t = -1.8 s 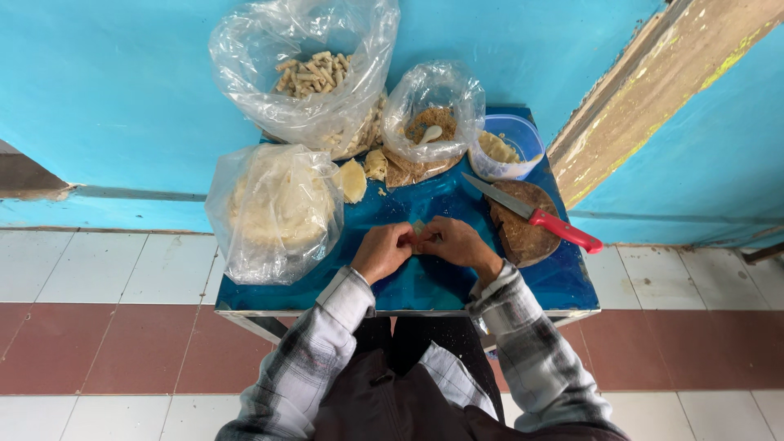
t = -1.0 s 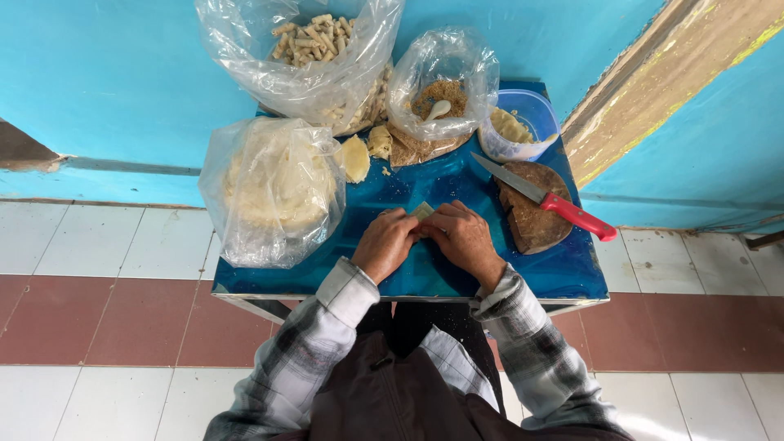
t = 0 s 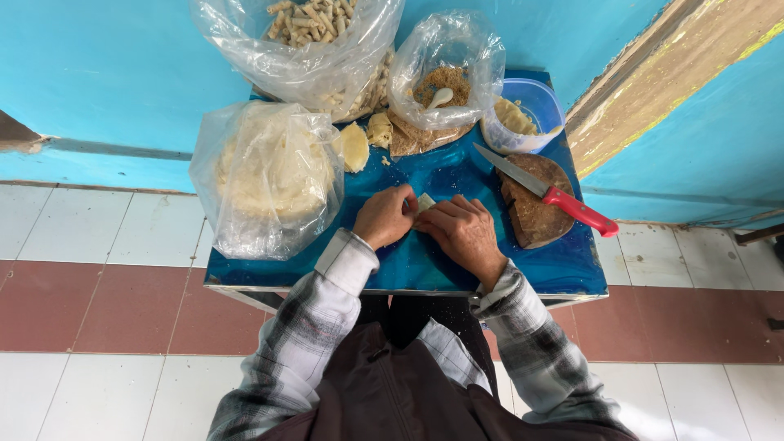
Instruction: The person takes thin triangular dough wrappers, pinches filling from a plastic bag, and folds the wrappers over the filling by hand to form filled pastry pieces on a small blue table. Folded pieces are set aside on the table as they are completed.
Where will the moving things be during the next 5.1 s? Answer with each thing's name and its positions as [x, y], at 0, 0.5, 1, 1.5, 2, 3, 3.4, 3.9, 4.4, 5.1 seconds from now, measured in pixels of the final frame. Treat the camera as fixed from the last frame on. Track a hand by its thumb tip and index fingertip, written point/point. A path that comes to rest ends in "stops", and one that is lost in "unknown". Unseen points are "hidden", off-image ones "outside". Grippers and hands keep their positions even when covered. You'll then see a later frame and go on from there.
thin triangular dough wrapper: [424, 206] [422, 211] [426, 220] [428, 228] [427, 229] [435, 230] [435, 230] [432, 230] [436, 229] [437, 236]
left hand: [414, 214]/[410, 208] [412, 216]/[412, 216] [416, 218]/[415, 214] [414, 228]/[419, 214] [420, 211]/[416, 213] [416, 246]/[424, 235] [415, 246]/[422, 237] [415, 247]/[421, 239] [414, 248]/[421, 238] [417, 257]/[423, 243]
right hand: [422, 229]/[426, 220] [426, 221]/[429, 216] [434, 221]/[433, 215] [438, 224]/[428, 208] [434, 224]/[430, 205] [513, 168]/[537, 172] [515, 161]/[520, 148] [468, 233]/[441, 211] [501, 178]/[482, 167] [448, 112]/[438, 111]

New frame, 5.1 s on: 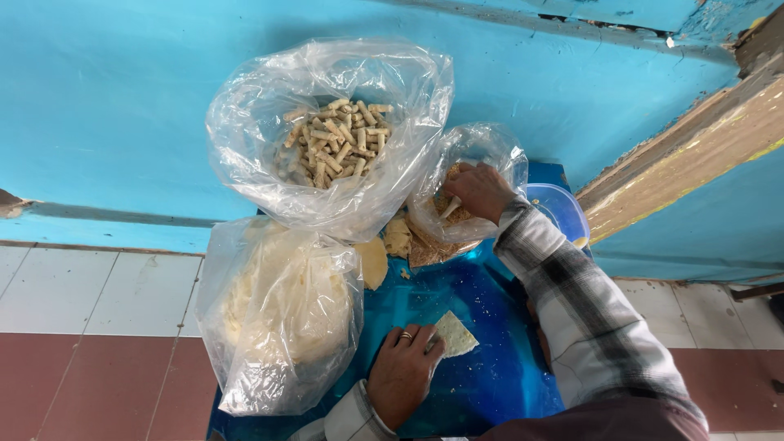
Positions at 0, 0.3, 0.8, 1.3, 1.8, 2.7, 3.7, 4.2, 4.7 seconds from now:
small white plastic spoon: [451, 206] [451, 206] [447, 189] [455, 180] [457, 193] [486, 198] [477, 338] [482, 333] [473, 205]
left hand: [432, 360]/[438, 344] [432, 358]/[437, 343] [432, 359]/[437, 344] [437, 356]/[439, 342] [425, 344]/[427, 332] [429, 341]/[428, 333] [433, 341]/[431, 313] [443, 345]/[445, 327] [418, 344]/[415, 329]
right hand: [458, 193]/[447, 191] [460, 198]/[453, 194] [458, 185]/[456, 182] [461, 188]/[454, 184] [451, 182]/[450, 186] [491, 186]/[488, 186] [468, 338]/[459, 324] [484, 334]/[480, 321] [488, 194]/[473, 178]

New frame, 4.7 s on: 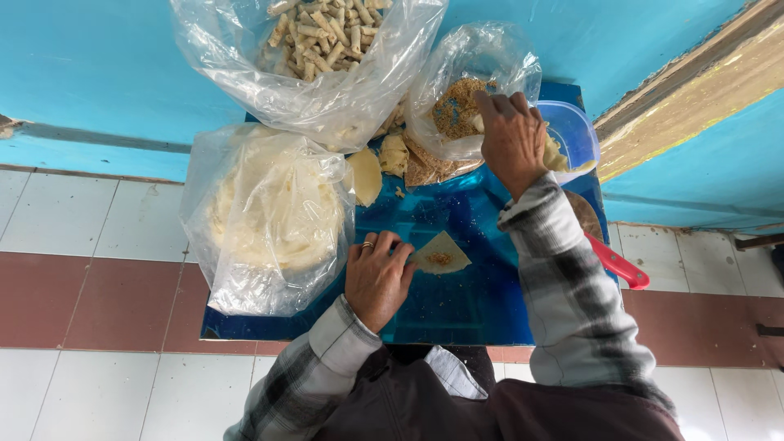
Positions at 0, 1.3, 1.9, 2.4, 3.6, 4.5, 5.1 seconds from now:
thin triangular dough wrapper: [440, 255] [439, 254] [438, 254] [441, 247] [441, 246] [438, 236] [460, 193]
left hand: [414, 267]/[410, 253] [431, 275]/[432, 262] [432, 253]/[428, 248] [437, 258]/[433, 253] [430, 254]/[437, 241] [434, 225]/[425, 236] [430, 218]/[433, 207]
right hand: [497, 113]/[481, 94] [448, 276]/[453, 257] [438, 259]/[446, 249] [444, 258]/[447, 251] [448, 247]/[448, 241] [442, 248]/[445, 228] [472, 197]/[474, 183]

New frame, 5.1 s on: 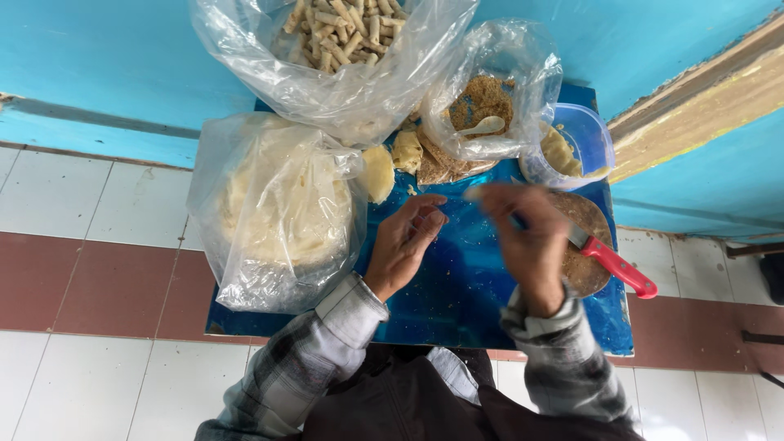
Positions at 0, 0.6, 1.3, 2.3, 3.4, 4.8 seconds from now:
stack of triangular dough wrappers: [377, 173] [377, 179] [380, 165] [421, 260] [350, 304] [326, 309]
left hand: [441, 217]/[443, 206] [467, 296]/[449, 285] [408, 218]/[401, 186] [398, 248]/[410, 235] [320, 295]/[331, 276] [292, 307]/[301, 283]
right hand: [486, 199]/[489, 184] [370, 195]/[370, 168] [385, 153]/[384, 147] [456, 304]/[503, 243] [419, 167]/[412, 157] [379, 291]/[396, 224]

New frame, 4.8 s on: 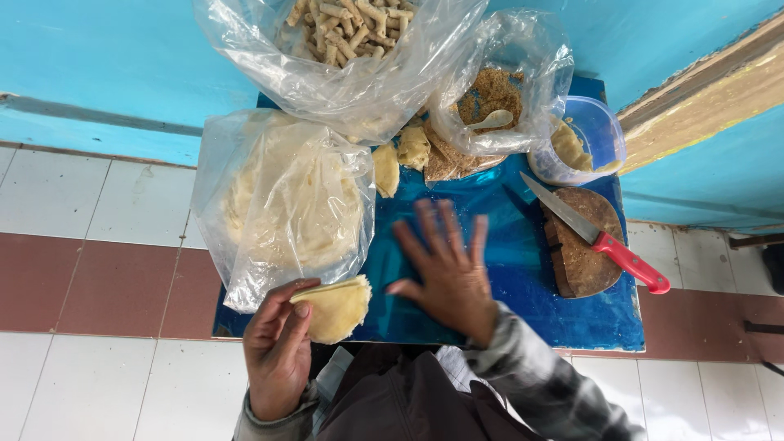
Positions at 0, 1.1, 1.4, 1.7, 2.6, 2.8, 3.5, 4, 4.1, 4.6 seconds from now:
stack of triangular dough wrappers: [333, 309] [343, 312] [329, 311] [346, 311] [368, 320] [367, 316] [415, 301] [408, 293] stops
left hand: [299, 307]/[307, 283] [311, 309]/[319, 286] [298, 308]/[304, 286] [315, 305]/[323, 281] [339, 310]/[348, 286] [339, 307]/[348, 285] [397, 288]/[408, 273] [390, 279]/[400, 265] stops
right hand: [386, 290]/[403, 221] [453, 281]/[442, 219] [442, 379]/[413, 307] [438, 297]/[439, 229] [457, 259]/[494, 207] [463, 294]/[514, 242] [465, 253]/[468, 209] [468, 223]/[458, 215] [469, 212]/[466, 205] [498, 68]/[506, 80]

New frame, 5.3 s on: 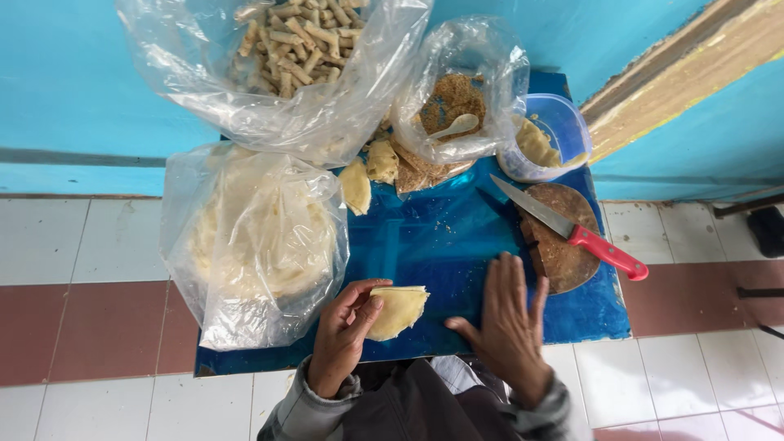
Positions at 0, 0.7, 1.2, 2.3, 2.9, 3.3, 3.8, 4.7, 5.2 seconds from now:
stack of triangular dough wrappers: [396, 311] [396, 310] [395, 310] [393, 310] [396, 309] [393, 311] [404, 304] [416, 234] [408, 219]
left hand: [377, 298]/[387, 284] [377, 298]/[387, 284] [376, 297]/[387, 283] [375, 298]/[385, 284] [377, 296]/[389, 282] [375, 298]/[385, 284] [395, 287]/[404, 276] [411, 217]/[409, 198] [402, 207]/[402, 184]
right hand: [445, 323]/[496, 264] [458, 231]/[445, 210] [447, 206]/[443, 204] [454, 220]/[444, 218] [463, 220]/[456, 193] [424, 282]/[432, 221] [508, 75]/[504, 75] [418, 261]/[424, 246] [421, 227]/[419, 216]

